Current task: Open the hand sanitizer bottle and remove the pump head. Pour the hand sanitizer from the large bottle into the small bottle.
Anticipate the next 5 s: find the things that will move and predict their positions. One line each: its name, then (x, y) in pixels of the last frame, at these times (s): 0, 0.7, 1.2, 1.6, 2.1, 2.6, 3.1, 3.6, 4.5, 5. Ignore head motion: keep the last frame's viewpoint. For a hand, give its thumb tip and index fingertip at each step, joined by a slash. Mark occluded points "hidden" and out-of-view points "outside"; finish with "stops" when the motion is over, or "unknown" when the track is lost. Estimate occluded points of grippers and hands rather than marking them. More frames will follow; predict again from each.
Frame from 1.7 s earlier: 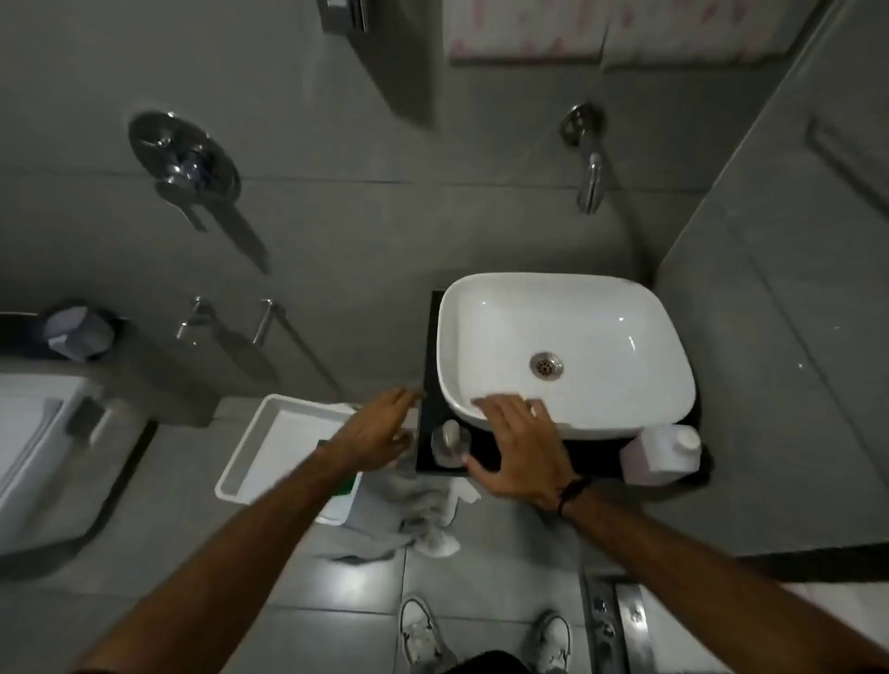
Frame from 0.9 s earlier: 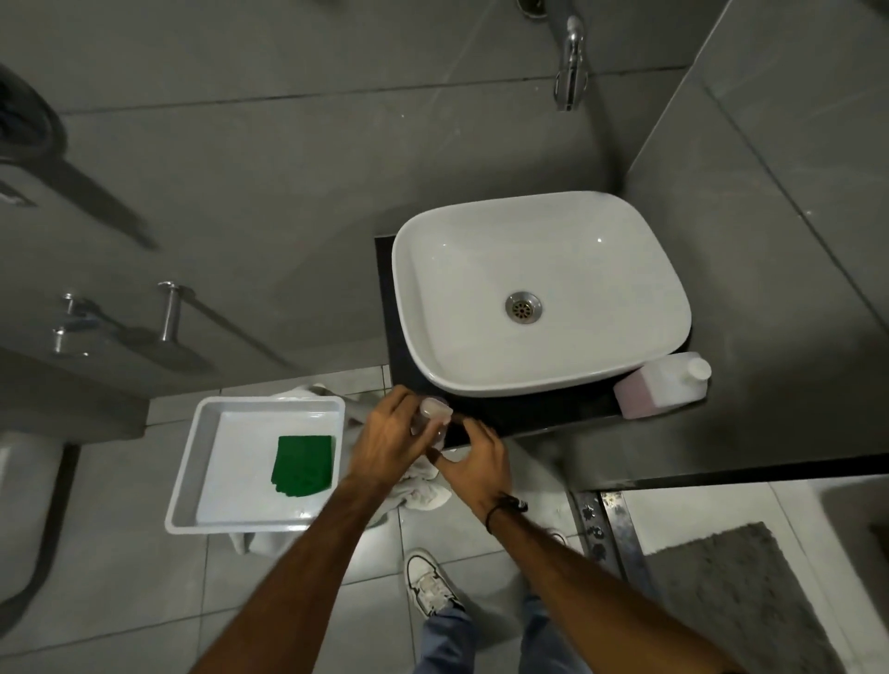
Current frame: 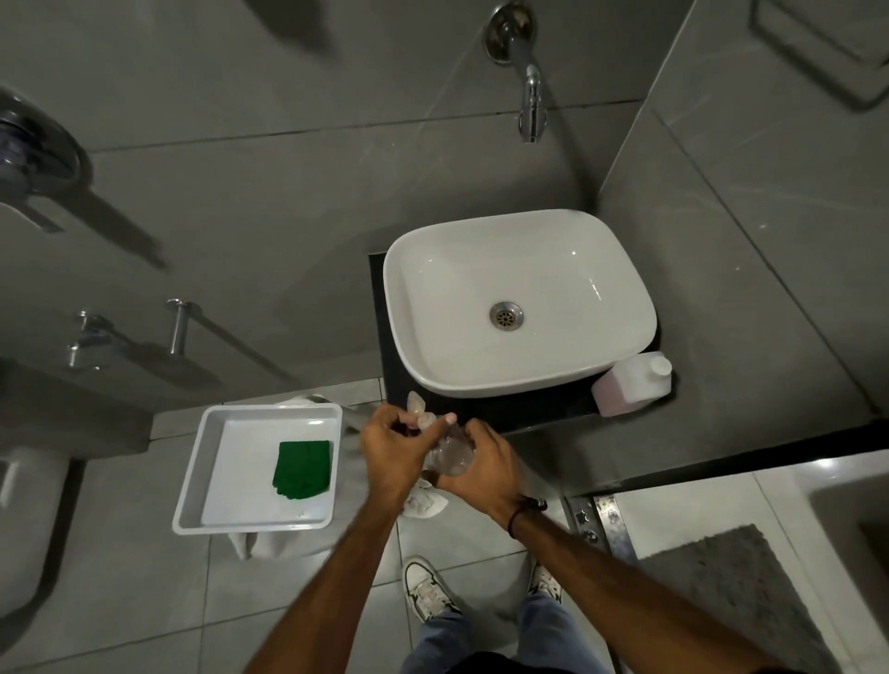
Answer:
small clear plastic bottle: (450, 450) (458, 457) (485, 457) (535, 451) (594, 455) (587, 457) (580, 450) (555, 440) (416, 420) (416, 420)
white pump head with tube: (424, 417) (433, 425) (463, 426) (478, 423) (498, 415) (502, 418) stops
left hand: (448, 416)/(418, 425) (450, 435)/(432, 410) (476, 437)/(463, 409) (470, 399)/(450, 411) (506, 415)/(472, 407) (511, 429)/(473, 414) (510, 430)/(481, 416) (484, 442)/(467, 429) (424, 440)/(409, 402) (429, 483)/(398, 472)
right hand: (420, 475)/(456, 443) (428, 483)/(465, 449) (463, 484)/(499, 450) (526, 480)/(554, 447) (580, 479)/(607, 452) (574, 480)/(599, 452) (563, 473)/(591, 448) (538, 470)/(568, 438) (466, 481)/(481, 438) (587, 452)/(616, 428)

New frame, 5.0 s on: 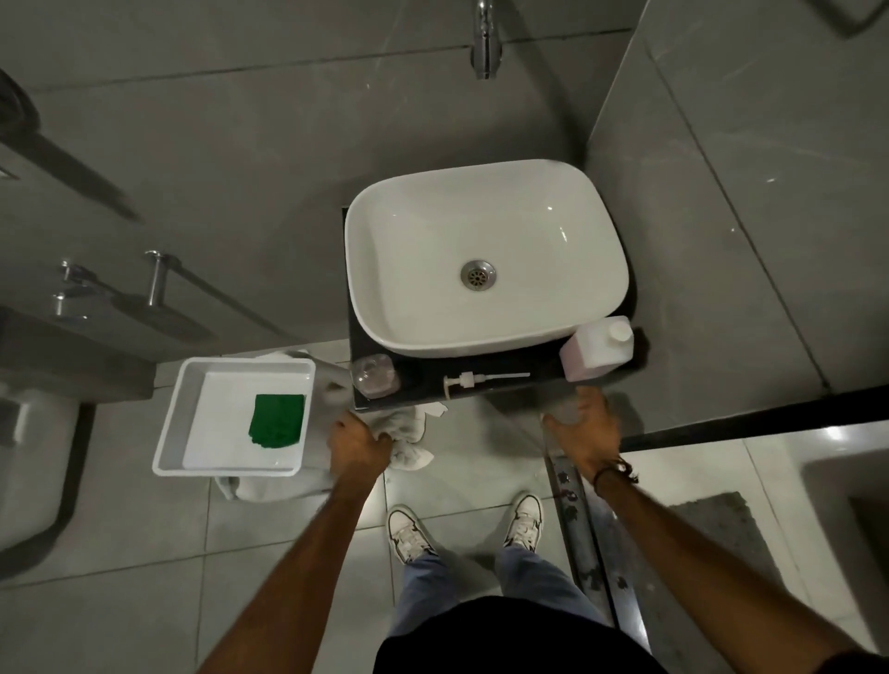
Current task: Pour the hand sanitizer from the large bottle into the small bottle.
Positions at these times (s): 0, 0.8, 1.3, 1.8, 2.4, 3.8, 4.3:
small clear plastic bottle: (375, 375) (375, 375) (375, 375) (375, 375) (375, 375) (393, 385) (374, 380)
large white bottle of pink sanitizer: (596, 349) (606, 389) (609, 411) (607, 427) (618, 444) (451, 398) (438, 374)
small white screw cap: (620, 332) hidden hidden hidden (583, 363) (544, 372) (544, 372)
left hand: (383, 439)/(355, 427) (627, 374)/(605, 359) (648, 421)/(601, 395) (613, 419)/(619, 392) (562, 376)/(564, 359) (401, 406)/(382, 371) (378, 401)/(357, 361)
right hand: (543, 416)/(575, 393) (587, 407)/(612, 373) (597, 441)/(622, 414) (592, 453)/(619, 422) (612, 469)/(637, 438) (442, 435)/(453, 364) (427, 403)/(418, 340)

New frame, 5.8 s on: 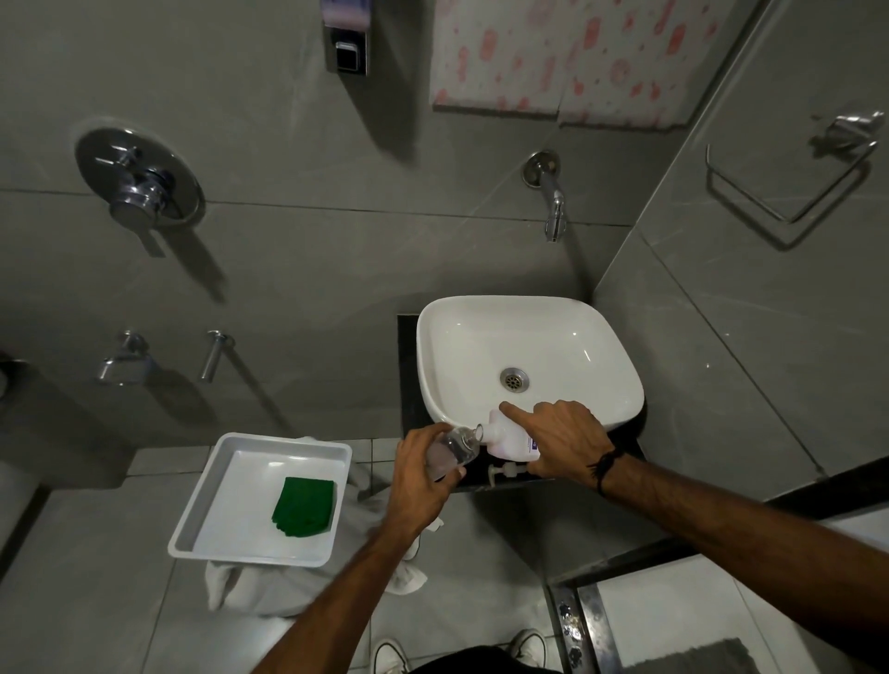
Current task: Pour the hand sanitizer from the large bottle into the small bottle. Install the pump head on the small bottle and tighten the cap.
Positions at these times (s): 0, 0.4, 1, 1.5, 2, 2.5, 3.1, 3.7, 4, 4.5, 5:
large white bottle of pink sanitizer: (513, 438) (513, 438) (513, 441) (513, 444) (530, 478) (576, 498) (641, 516) (642, 510) (636, 508) (627, 508) (624, 515)
small white screw cap: (592, 461) (592, 461) (592, 461) (592, 461) (592, 461) (592, 461) hidden hidden hidden (632, 481) hidden
left hand: (466, 470)/(450, 428) (468, 472)/(452, 429) (468, 475)/(452, 433) (470, 473)/(451, 436) (446, 472)/(435, 444) (429, 498)/(403, 481) (600, 467)/(612, 446) (662, 476)/(632, 476) (654, 487)/(639, 470) (642, 498)/(645, 465) (642, 493)/(626, 481)
right hand: (523, 449)/(504, 401) (523, 447)/(508, 407) (519, 447)/(509, 410) (520, 453)/(511, 412) (523, 493)/(542, 447) (571, 512)/(594, 469) (642, 527)/(661, 491) (640, 527)/(651, 484) (640, 530)/(647, 482) (632, 531)/(640, 484) (629, 539)/(636, 491)

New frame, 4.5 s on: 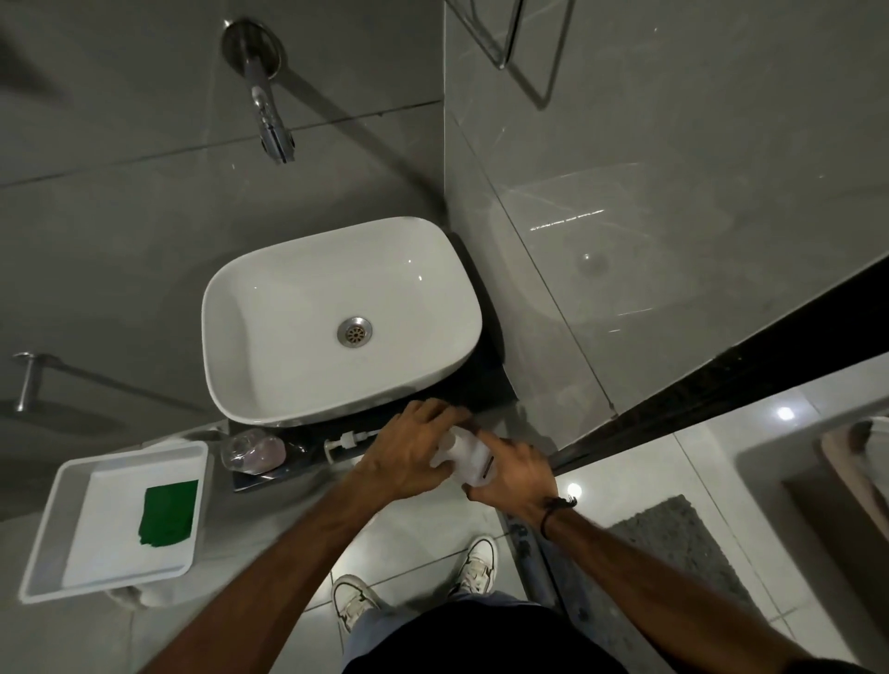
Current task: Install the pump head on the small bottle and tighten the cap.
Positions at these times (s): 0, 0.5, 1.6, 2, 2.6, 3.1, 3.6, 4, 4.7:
small clear plastic bottle: (254, 452) (254, 452) (254, 452) (254, 452) (258, 455) (253, 475) (268, 491) (268, 497) (265, 512)
white pump head with tube: (349, 441) (349, 441) (311, 456) (178, 448) (190, 458) (200, 466) (209, 485) (213, 491) (212, 506)
large white bottle of pink sanitizer: (468, 457) (468, 464) (482, 383) stops
small white screw cap: (446, 441) hidden (487, 365) stops
left hand: (453, 460)/(462, 418) (457, 453)/(448, 438) (308, 473)/(307, 450) (178, 471)/(157, 436) (221, 458)/(229, 415) (204, 475)/(194, 463) (215, 508)/(214, 459) (224, 508)/(226, 463) (221, 520)/(221, 487)
right hand: (461, 489)/(476, 431) (459, 498)/(474, 438) (455, 431)/(504, 417) (304, 481)/(337, 447) (225, 479)/(272, 437) (216, 507)/(246, 448) (233, 529)/(257, 463) (236, 536)/(263, 469) (235, 549)/(265, 483)

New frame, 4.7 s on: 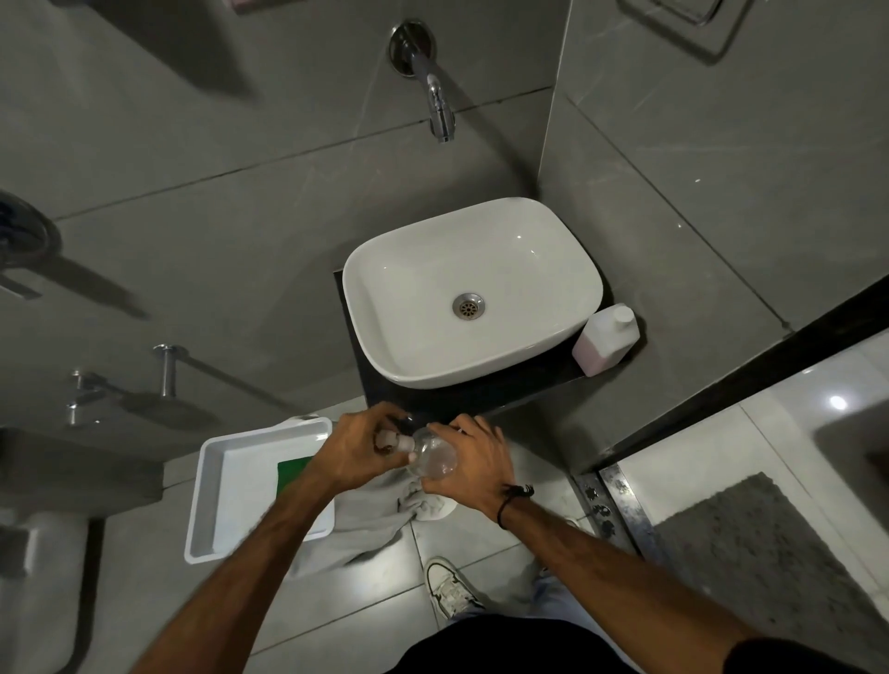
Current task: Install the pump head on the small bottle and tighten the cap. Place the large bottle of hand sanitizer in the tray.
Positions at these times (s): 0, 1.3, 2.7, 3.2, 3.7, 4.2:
small clear plastic bottle: (435, 454) (433, 463) (397, 415) stops
white pump head with tube: (403, 443) (403, 451) (385, 404) stops
left hand: (411, 455)/(405, 428) (412, 462)/(407, 430) (382, 424)/(380, 396) (389, 432)/(375, 399) (543, 429)/(535, 414) (625, 357)/(593, 325)
right hand: (421, 483)/(431, 429) (420, 490)/(429, 443) (418, 427)/(408, 393) (441, 439)/(436, 409) (605, 402)/(640, 361) (621, 348)/(624, 338)

